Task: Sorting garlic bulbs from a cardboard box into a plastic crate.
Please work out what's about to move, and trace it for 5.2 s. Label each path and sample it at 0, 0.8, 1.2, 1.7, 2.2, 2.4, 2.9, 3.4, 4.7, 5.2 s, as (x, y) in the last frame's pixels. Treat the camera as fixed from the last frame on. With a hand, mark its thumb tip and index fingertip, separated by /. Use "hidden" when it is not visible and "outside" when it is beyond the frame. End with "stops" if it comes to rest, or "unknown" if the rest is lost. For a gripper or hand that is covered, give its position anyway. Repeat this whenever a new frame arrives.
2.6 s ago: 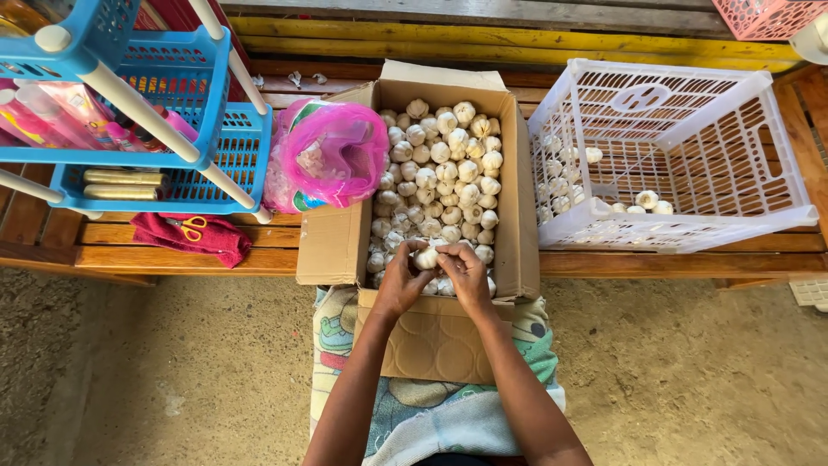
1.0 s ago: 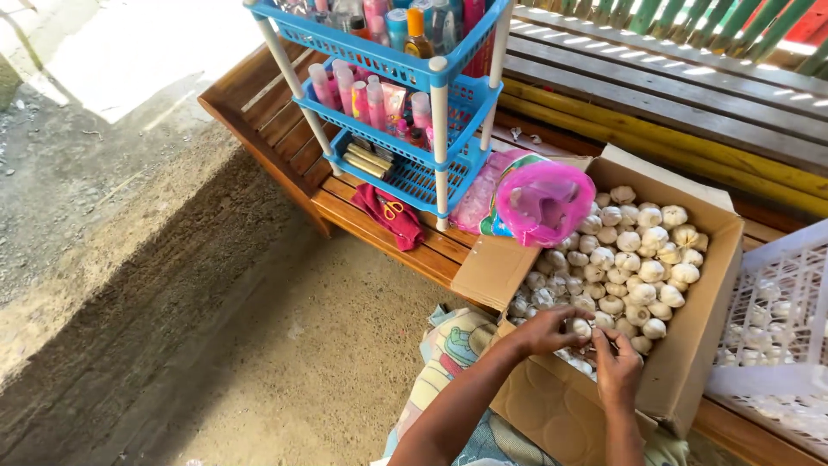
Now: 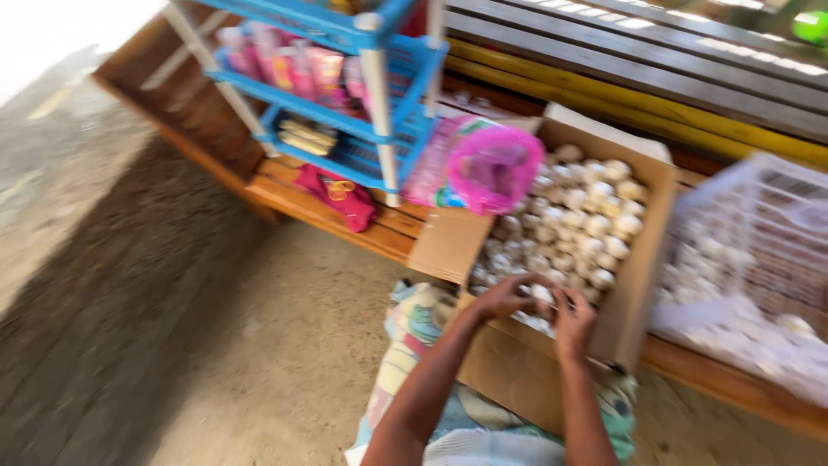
left hand: (543, 305)/(550, 286) (550, 305)/(557, 287) (539, 299)/(546, 283) (549, 301)/(546, 276) (544, 278)/(540, 272) (546, 282)/(531, 277) (546, 292)/(547, 278) (547, 307)/(555, 289) (551, 303)/(555, 283) (550, 313)/(554, 295)
right hand: (557, 290)/(555, 291) (567, 293)/(559, 293) (561, 293)/(557, 288) (551, 288)/(549, 285) (563, 280)/(561, 272) (547, 289)/(548, 279) (562, 285)/(561, 272) (569, 300)/(563, 298) (572, 299)/(564, 282) (573, 297)/(562, 289)

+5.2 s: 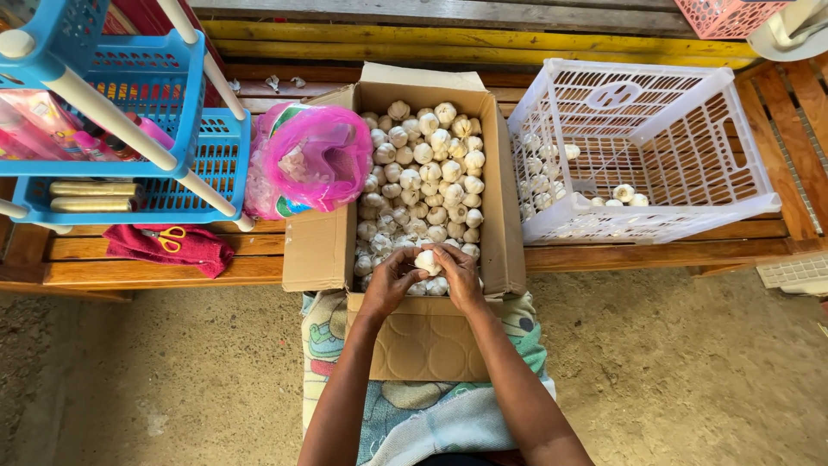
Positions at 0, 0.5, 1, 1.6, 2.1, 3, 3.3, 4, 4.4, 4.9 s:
white garlic bulb: (428, 261) (514, 209) (588, 194) hidden hidden hidden hidden hidden hidden hidden
white garlic bulb: hidden hidden hidden hidden hidden (428, 252) (430, 257) (434, 261) (433, 264) (407, 250)
left hand: (426, 273)/(423, 254) (398, 259)/(402, 242) (391, 257)/(392, 242) (391, 255)/(394, 242) (403, 263)/(415, 246) (424, 258)/(419, 237) (438, 274)/(428, 243) (443, 275)/(430, 251) (441, 272)/(430, 250) (409, 253)/(415, 236)
right hand: (439, 249)/(428, 245) (524, 204)/(517, 197) (588, 181)/(604, 172) (475, 253)/(469, 243) (459, 253)/(457, 249) (439, 249)/(427, 242) (437, 251)/(426, 246) (445, 243)/(434, 250) (445, 244)/(431, 257) (449, 243)/(440, 246)

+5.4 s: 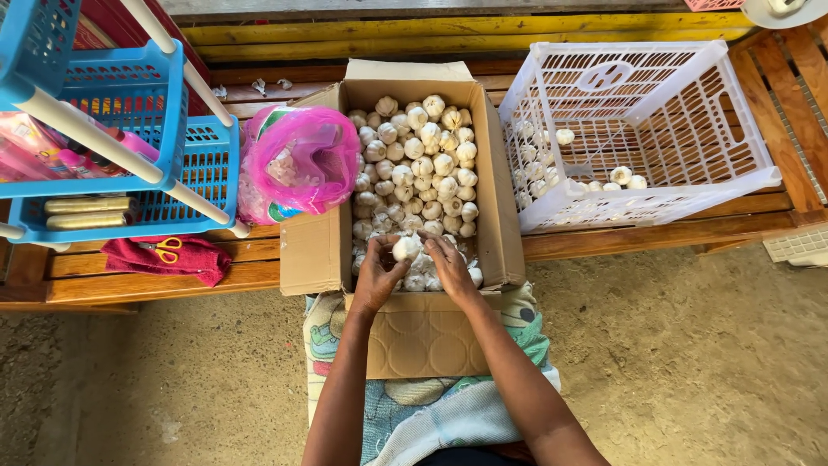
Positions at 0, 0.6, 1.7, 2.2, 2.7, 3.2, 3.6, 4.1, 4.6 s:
white garlic bulb: (406, 249) (417, 260) (408, 251) (416, 256) (419, 261) (419, 259) (413, 259) (407, 253) (412, 246)
left hand: (408, 260)/(393, 238) (418, 267)/(417, 246) (407, 261)/(402, 239) (417, 270)/(412, 247) (422, 274)/(416, 250) (420, 271)/(417, 247) (414, 265)/(413, 253) (395, 249)/(403, 240) (403, 255)/(404, 240)
right hand: (430, 240)/(418, 231) (423, 251)/(409, 249) (422, 251)/(419, 240) (423, 248)/(415, 245) (422, 247)/(420, 251) (430, 241)/(425, 246) (426, 246)/(427, 246) (419, 250)/(418, 243) (411, 257)/(421, 249)

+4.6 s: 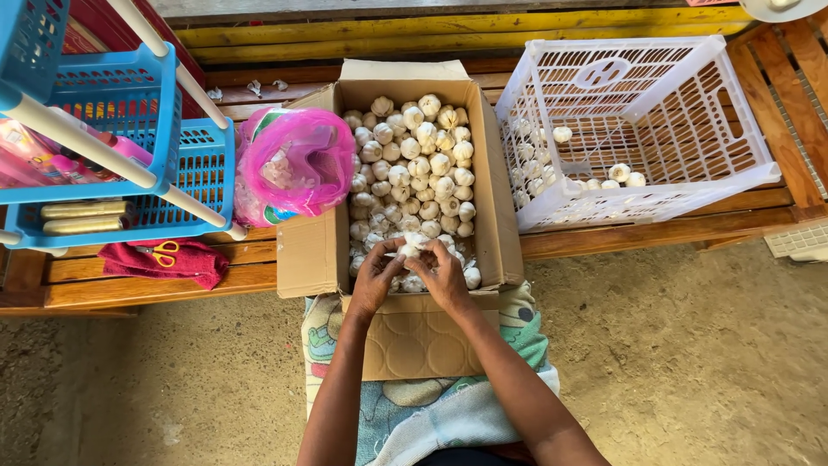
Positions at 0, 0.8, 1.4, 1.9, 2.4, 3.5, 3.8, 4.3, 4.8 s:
right hand: (411, 258)/(421, 249) (420, 258)/(419, 253) (418, 261)/(420, 257) (418, 263)/(420, 255) (425, 252)/(418, 247) (414, 262)/(414, 255) (417, 258)/(419, 258) (419, 256)/(419, 252) (406, 270)/(412, 266)

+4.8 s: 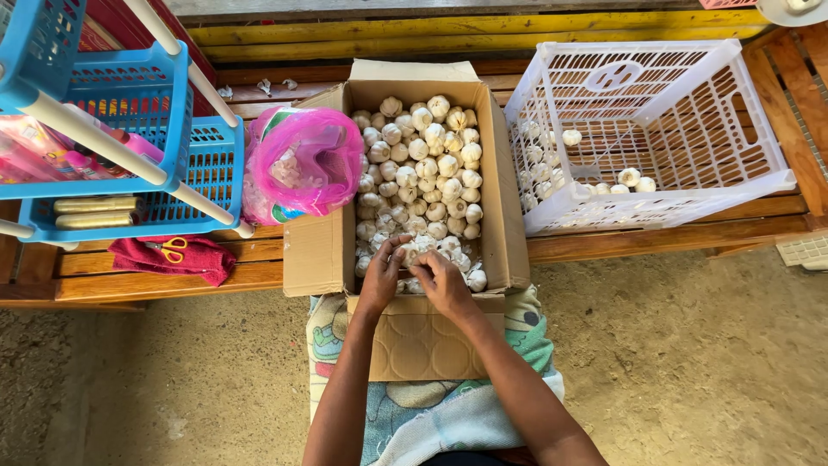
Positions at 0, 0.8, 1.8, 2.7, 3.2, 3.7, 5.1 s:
white garlic bulb: (411, 256) (428, 250) (594, 176) hidden hidden hidden hidden
left hand: (402, 250)/(410, 239) (390, 247)/(396, 235) (396, 252)/(386, 228) (397, 255)/(404, 235) (418, 252)/(413, 243) (425, 261)/(416, 240) (428, 268)/(422, 259)
right hand: (412, 268)/(419, 265) (435, 256)/(425, 237) (595, 169)/(627, 159) (442, 254)/(451, 232) (430, 243)/(428, 239) (440, 244)/(432, 243) (435, 244)/(428, 253)

